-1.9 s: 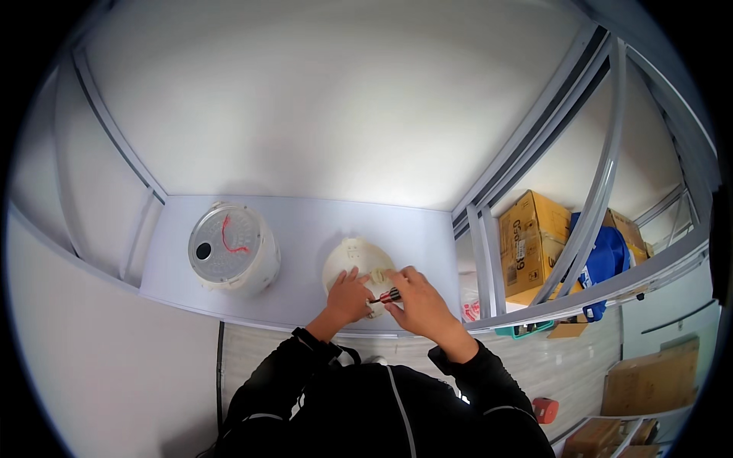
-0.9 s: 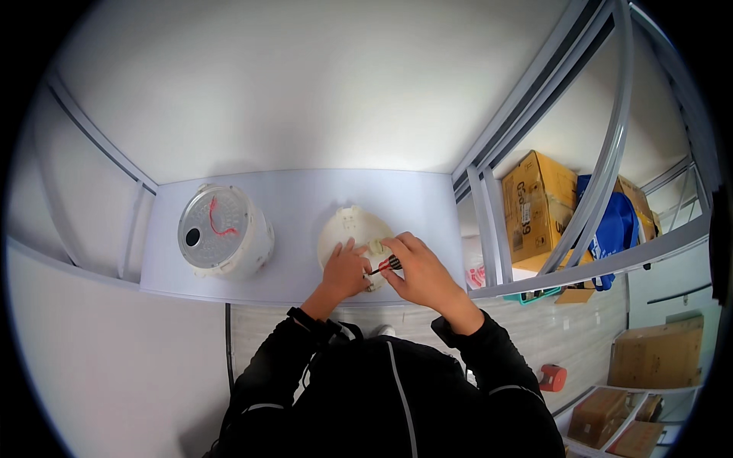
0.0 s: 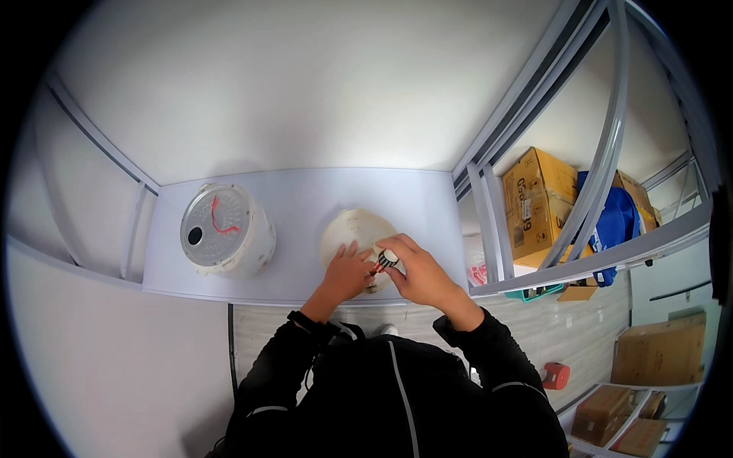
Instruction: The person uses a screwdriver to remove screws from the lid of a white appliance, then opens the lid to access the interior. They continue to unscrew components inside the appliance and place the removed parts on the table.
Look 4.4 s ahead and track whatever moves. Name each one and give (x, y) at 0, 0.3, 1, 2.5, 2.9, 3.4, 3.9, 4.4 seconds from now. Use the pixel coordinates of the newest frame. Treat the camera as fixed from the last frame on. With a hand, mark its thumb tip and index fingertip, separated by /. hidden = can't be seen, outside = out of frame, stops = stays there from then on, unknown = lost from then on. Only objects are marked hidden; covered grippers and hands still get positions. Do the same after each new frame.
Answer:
red, black and white screwdriver: (385, 261) (386, 257) (410, 238) (476, 262) (433, 270) (392, 273) stops
left hand: (371, 279)/(368, 271) (373, 280)/(372, 268) (369, 262)/(368, 258) (401, 265)/(409, 257) (358, 285)/(358, 269) (367, 285)/(373, 276) (370, 283)/(379, 275) (373, 284)/(379, 275)
right hand: (390, 270)/(379, 244) (392, 266)/(381, 235) (417, 248)/(416, 217) (474, 273)/(485, 247) (434, 281)/(438, 254) (395, 283)/(395, 258) stops

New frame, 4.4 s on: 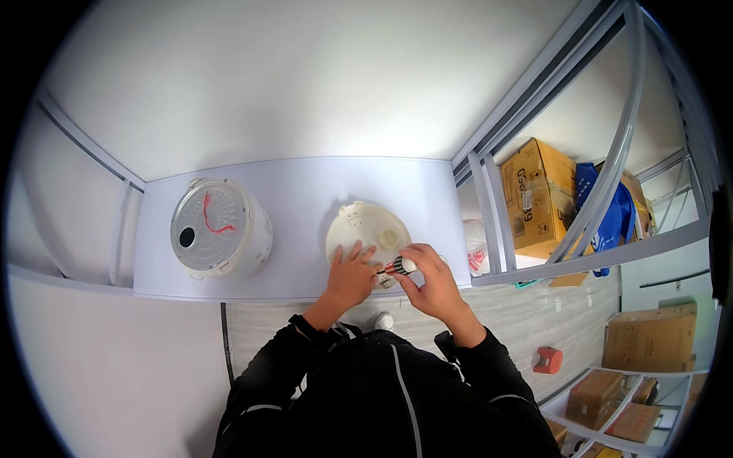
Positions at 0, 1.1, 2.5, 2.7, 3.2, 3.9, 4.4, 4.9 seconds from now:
right hand: (398, 275)/(400, 250) (386, 273)/(385, 243) (392, 264)/(388, 239) (392, 264)/(388, 239) (402, 262)/(396, 234) (396, 266)/(394, 241) stops

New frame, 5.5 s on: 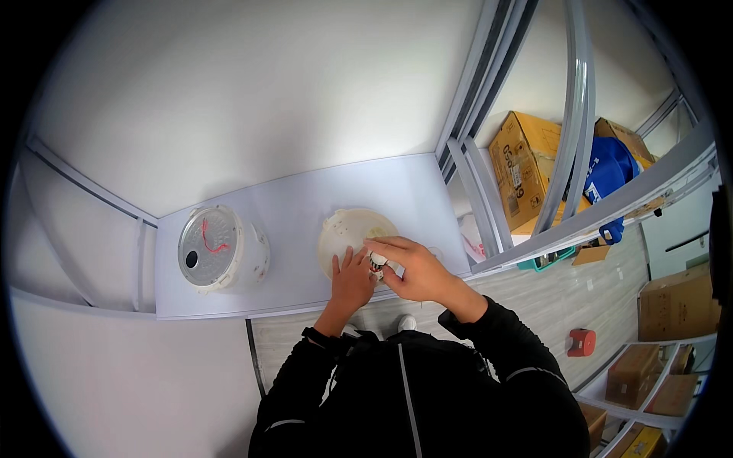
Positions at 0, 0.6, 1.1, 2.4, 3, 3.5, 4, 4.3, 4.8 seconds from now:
red, black and white screwdriver: (377, 261) (384, 254) (385, 255) (382, 251) (406, 232) (445, 231) (467, 249) (471, 251) (461, 241)
left hand: (372, 277)/(367, 259) (376, 273)/(371, 257) (378, 271)/(371, 257) (375, 273)/(367, 257) (368, 269)/(363, 263) (386, 257)/(383, 253) (427, 263)/(426, 260) (425, 258)/(424, 260) (406, 252)/(404, 240)
right hand: (378, 269)/(365, 247) (382, 263)/(376, 235) (384, 265)/(376, 237) (383, 262)/(379, 231) (406, 242)/(410, 210) (446, 240)/(457, 209) (466, 260)/(474, 231) (469, 263)/(474, 235) (460, 252)/(465, 224)

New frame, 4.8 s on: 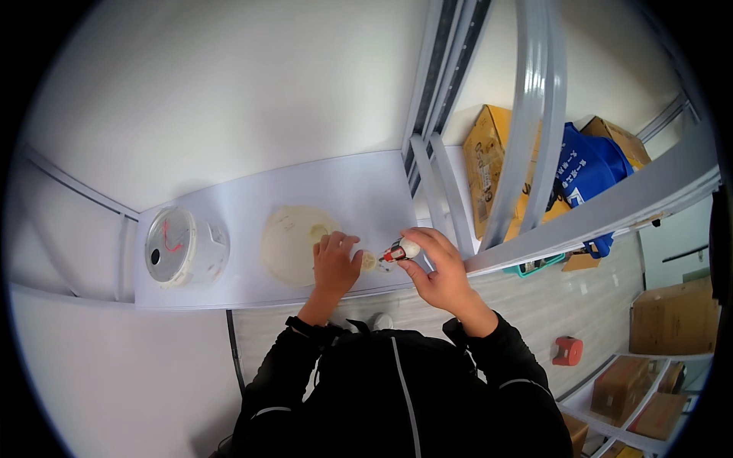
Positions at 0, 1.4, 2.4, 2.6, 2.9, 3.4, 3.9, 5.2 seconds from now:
red, black and white screwdriver: (400, 251) (340, 257) (274, 283) (270, 284) (264, 286) (261, 290) (269, 286) (285, 271)
round white cooker lid: (300, 245) (254, 231) (236, 252) (240, 250) (226, 259) (223, 264) (234, 248) (218, 262)
curved white lid handle: hidden (274, 229) (272, 259) (272, 253) (260, 260) (258, 266) (271, 246) hidden
left hand: (360, 255)/(358, 243) (249, 235)/(248, 218) (251, 279)/(248, 259) (250, 283)/(248, 270) (237, 279)/(237, 273) (228, 282)/(233, 279) (236, 295)/(227, 263) (247, 306)/(241, 279)
right hand: (401, 262)/(403, 233) (317, 265)/(317, 234) (258, 297)/(257, 271) (258, 292)/(256, 269) (247, 295)/(250, 272) (245, 300)/(249, 278) (272, 285)/(258, 275) (262, 277)/(262, 253)

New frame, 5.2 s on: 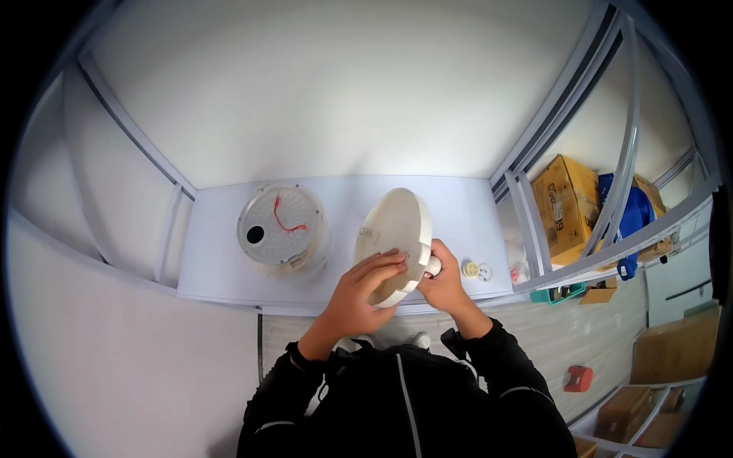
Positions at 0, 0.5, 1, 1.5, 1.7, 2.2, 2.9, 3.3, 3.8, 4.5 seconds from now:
red, black and white screwdriver: (432, 267) (422, 265) (429, 267) (448, 273) (462, 261) (456, 254) (432, 295) hidden hidden hidden
round white cooker lid: (393, 246) (395, 242) (368, 237) (376, 239) (377, 238) (367, 242) (387, 272) (407, 261) (406, 278) (417, 265)
curved white lid handle: hidden (406, 256) (407, 254) (427, 261) (438, 251) (446, 246) (453, 254) stops
left hand: (392, 298)/(403, 268) (396, 279)/(391, 252) (328, 242)/(329, 231) (348, 248)/(344, 237) (353, 247)/(348, 239) (336, 247)/(334, 238) (362, 247)/(357, 235) (377, 244)/(370, 226) (382, 246)/(377, 236) (395, 237)/(385, 225)
right hand: (402, 271)/(409, 248) (397, 269)/(405, 246) (403, 268)/(404, 235) (424, 270)/(429, 241) (434, 259)/(442, 235) (441, 249)/(457, 231) (431, 300)/(432, 291) (437, 293)/(439, 283) (442, 297)/(438, 278) (455, 308)/(446, 285)

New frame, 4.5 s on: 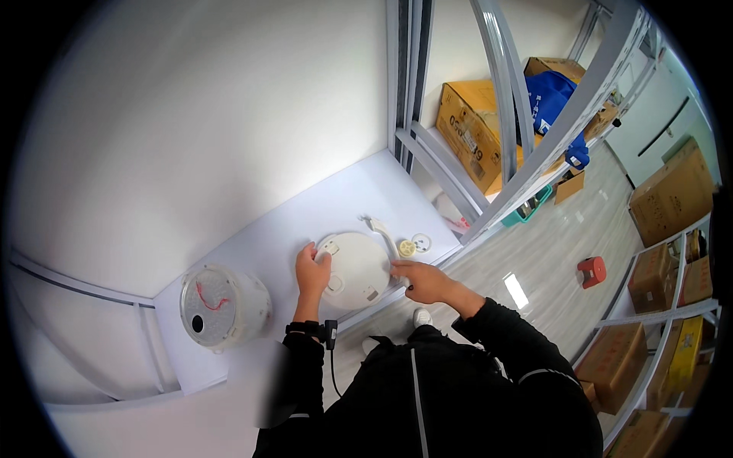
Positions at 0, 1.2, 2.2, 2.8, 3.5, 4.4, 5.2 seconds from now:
red, black and white screwdriver: hidden (406, 251) (255, 291) (228, 324) (212, 326) (216, 328) (219, 325)
round white cooker lid: (353, 270) (353, 253) (290, 291) stops
white rice cooker body with red wire: (223, 308) (223, 308) (222, 298) (226, 300) (236, 294) stops
curved white lid handle: (387, 239) (385, 240) hidden (273, 302) stops
left hand: (325, 252)/(313, 245) (351, 278)/(331, 262) (229, 337)/(217, 327) (223, 340)/(209, 322) (261, 331)/(243, 320) (257, 330)/(248, 324) (259, 329)/(247, 326)
right hand: (411, 290)/(392, 273) (405, 262)/(389, 251) (254, 299)/(251, 237) (225, 334)/(220, 284) (213, 336)/(203, 294) stops

